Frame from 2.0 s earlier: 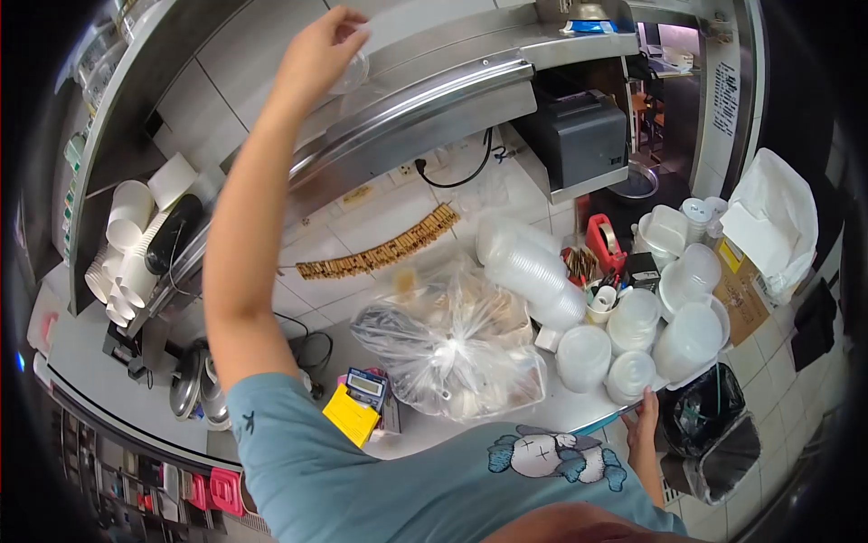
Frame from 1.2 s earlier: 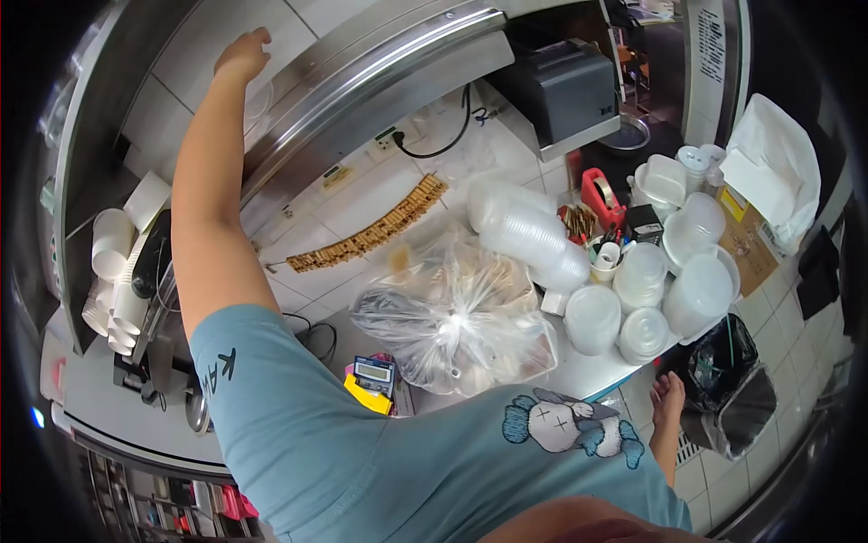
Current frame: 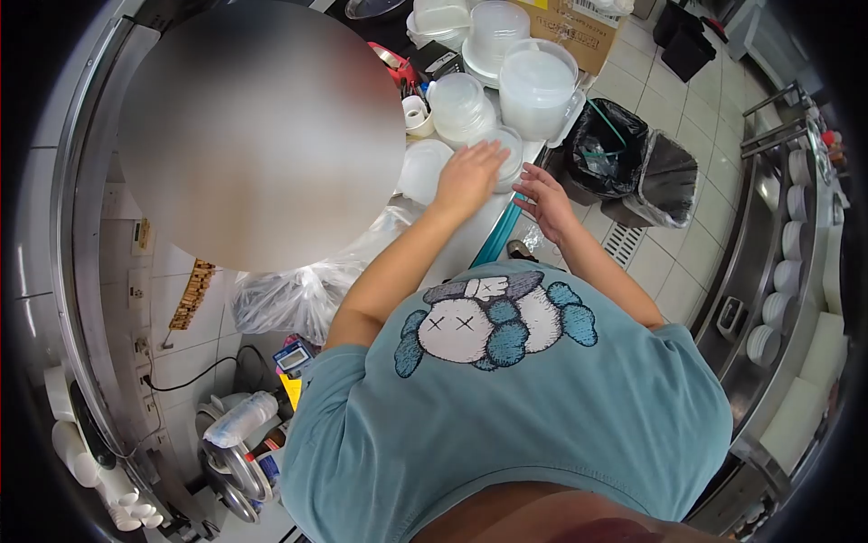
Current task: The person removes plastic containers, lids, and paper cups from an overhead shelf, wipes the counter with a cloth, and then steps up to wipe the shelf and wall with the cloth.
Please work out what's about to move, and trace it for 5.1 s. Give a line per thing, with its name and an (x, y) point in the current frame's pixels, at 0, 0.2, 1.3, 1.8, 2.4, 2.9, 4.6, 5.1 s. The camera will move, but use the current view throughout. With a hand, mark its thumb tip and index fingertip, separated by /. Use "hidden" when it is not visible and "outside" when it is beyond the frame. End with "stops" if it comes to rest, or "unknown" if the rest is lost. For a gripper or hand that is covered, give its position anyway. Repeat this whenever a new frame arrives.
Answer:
clear plastic lid: (502, 152) (508, 155) (517, 143) (517, 143) (517, 143) hidden hidden hidden
single white paper cup: hidden hidden hidden hidden (284, 495) (319, 457) (287, 504) (295, 517)
blue-gray cloth: hidden hidden hidden (324, 427) (324, 427) (324, 427) (325, 481) (316, 522)
right hand: (524, 181)/(522, 167) (527, 183)/(524, 169) (468, 213)/(475, 208) (383, 291)/(383, 282) (426, 325)/(427, 321) (334, 426)/(333, 421) (284, 482)/(278, 469) (294, 503)/(291, 492)

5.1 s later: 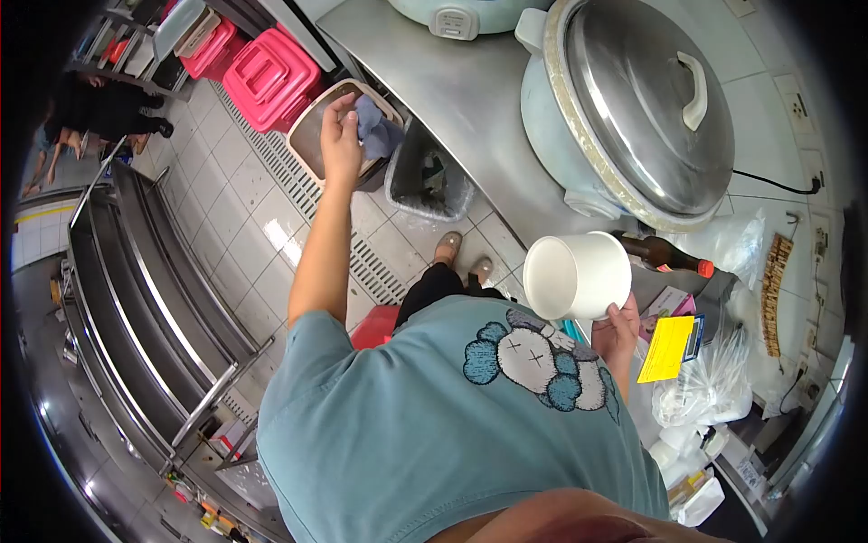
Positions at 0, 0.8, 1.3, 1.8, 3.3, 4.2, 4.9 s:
single white paper cup: (578, 276) (563, 254) (530, 281) (550, 299) (520, 346) (624, 361) (613, 299)
blue-gray cloth: (376, 128) (420, 68) (347, 30) (399, 94) (369, 72) (586, 258) (584, 240)
left hand: (357, 115)/(358, 99) (414, 71)/(419, 52) (379, 16)/(382, 6) (381, 76)/(395, 64) (359, 49)/(352, 66) (591, 296)/(629, 279) unknown
right hand: (614, 307)/(614, 277) (586, 286)/(591, 268) (550, 312)/(547, 301) (567, 332)/(566, 318) (529, 376)/(528, 369) (604, 391)/(611, 367) (589, 327)/(591, 328)

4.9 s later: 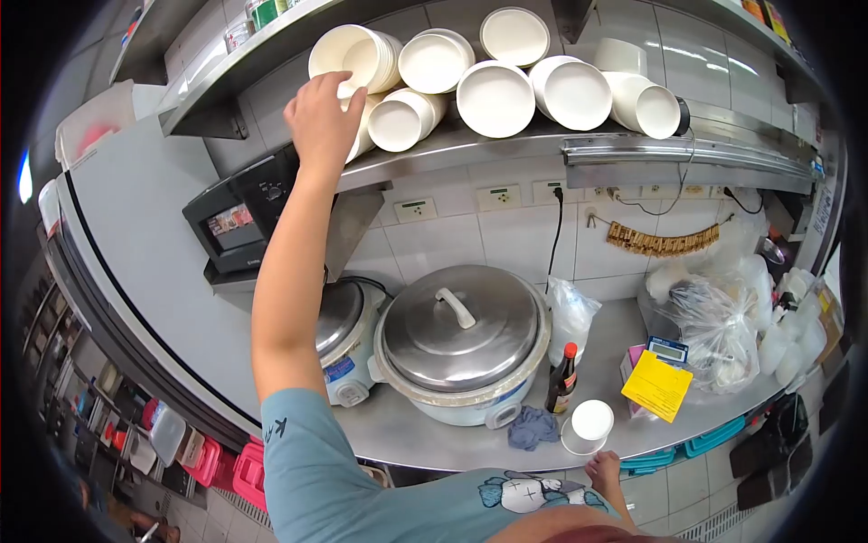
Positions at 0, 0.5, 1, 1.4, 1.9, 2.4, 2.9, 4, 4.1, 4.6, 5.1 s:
single white paper cup: (589, 426) (589, 426) (590, 408) (606, 422) (602, 344) (415, 425) (364, 402) stops
stack of white paper cups: (354, 60) (343, 54) (297, 106) (415, 271) (489, 375) (400, 448) (379, 426) (367, 420) stops
stack of large white paper cups: (359, 125) (359, 125) (359, 125) (359, 125) (359, 125) (359, 125) (359, 125) (278, 167) (260, 253) (350, 451) (413, 429)
left hand: (369, 94)/(346, 72) (360, 71)/(350, 81) (263, 167)/(261, 144) (367, 340)/(389, 314) (428, 413)/(431, 387) (367, 458)/(372, 450) (288, 342)/(285, 333) (311, 198)/(238, 193) (282, 268)/(225, 256) (309, 495)/(274, 438) (405, 443)/(400, 411)
right hand: (599, 454)/(601, 453) (582, 457)/(606, 444) (566, 440)/(592, 401) (604, 430)/(621, 412) (626, 378)/(633, 353) (430, 459)/(415, 438) (379, 423)/(364, 406) (459, 391)/(453, 379) (463, 381)/(460, 355) (416, 437)/(398, 413) (439, 456)/(443, 430)

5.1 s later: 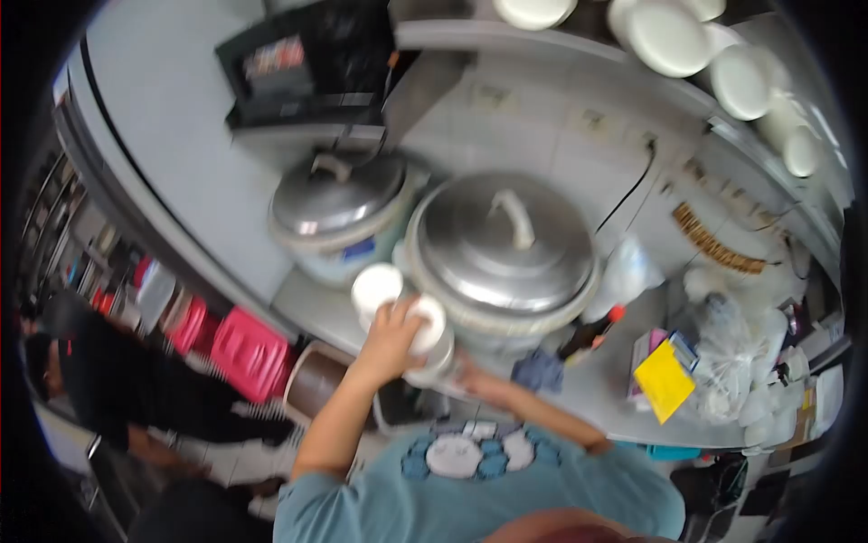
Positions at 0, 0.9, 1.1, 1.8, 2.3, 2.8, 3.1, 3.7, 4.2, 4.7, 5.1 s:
stack of white paper bowls: hidden outside outside outside (295, 264) (320, 315) (320, 299) stops
stack of small white paper cups: (533, 10) (533, 10) (533, 10) (533, 10) (533, 10) (533, 10) (533, 10) (533, 10) (533, 10) outside (236, 215)
left hand: (420, 360)/(425, 322) outside outside (554, 44)/outside (265, 347)/(194, 297) (306, 325)/(280, 295) (315, 299)/(293, 277) (323, 312)/(305, 279) (535, 51)/outside (544, 7)/outside (256, 219)/(194, 221)
right hand: (448, 379)/(456, 348) (672, 352)/(673, 328) (691, 350)/(693, 332) (732, 77)/(751, 32) (372, 312)/(382, 226) (340, 344)/(337, 345) (327, 363)/(333, 355) (379, 381)/(359, 378) (579, 354)/(553, 297) (659, 369)/(649, 327) (643, 338)/(620, 300)

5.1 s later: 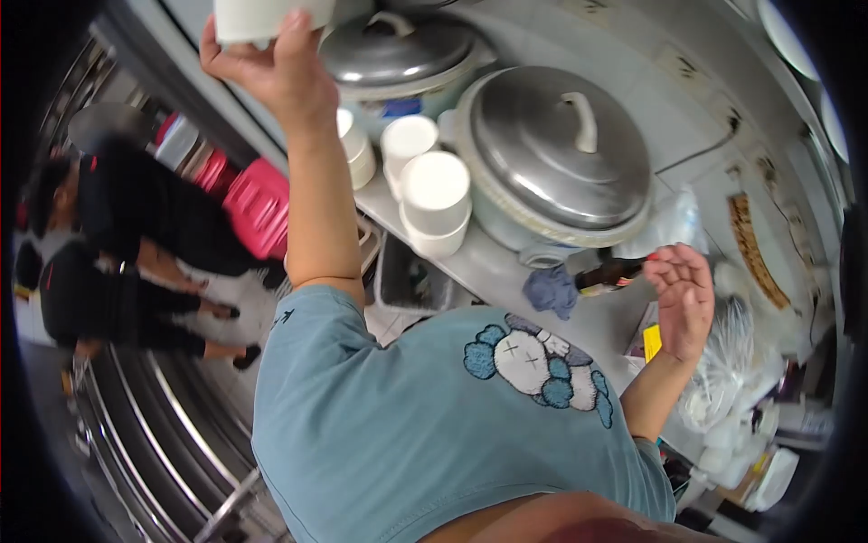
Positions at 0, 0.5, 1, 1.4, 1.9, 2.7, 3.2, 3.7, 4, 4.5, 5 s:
stack of small white paper cups: (271, 16) (238, 161) (291, 123) (306, 104) stops
stack of white paper bowls: hidden hidden hidden hidden hidden hidden hidden (776, 215) (704, 302) (554, 301) (487, 259)
left hand: (295, 17)/(219, 24) (244, 218)/(211, 217) (293, 118)/(276, 102) (426, 37)/(428, 11) unknown
right hand: (692, 293)/(678, 243) (688, 257)/(678, 217) (685, 284)/(684, 254) (772, 299)/(784, 282) (820, 299)/(841, 288) (804, 365)/(814, 360) unknown

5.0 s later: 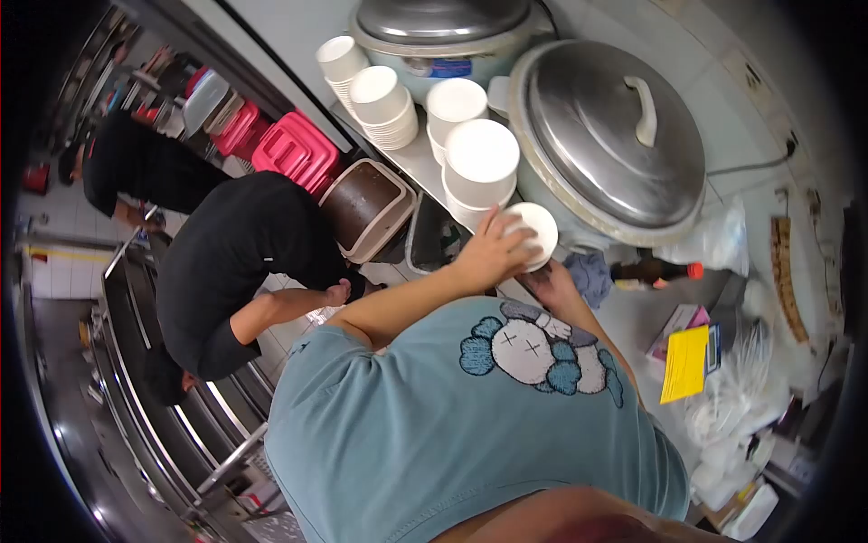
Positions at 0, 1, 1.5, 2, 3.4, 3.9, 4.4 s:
stack of white paper bowls: (526, 236) (392, 216) (367, 75) (379, 72) (375, 80) stops
tall stack of white bowls: hidden hidden hidden hidden hidden (756, 383) (681, 449)
left hand: (520, 269)/(540, 250) (392, 256)/(387, 250) (356, 87)/(354, 71) (370, 82)/(375, 49) (707, 17)/outside (713, 397)/(797, 276) (733, 421)/(758, 415)
right hand: (542, 253)/(530, 247) (451, 219)/(431, 224) (371, 113)/(368, 120) (408, 213)/(384, 206) unknown

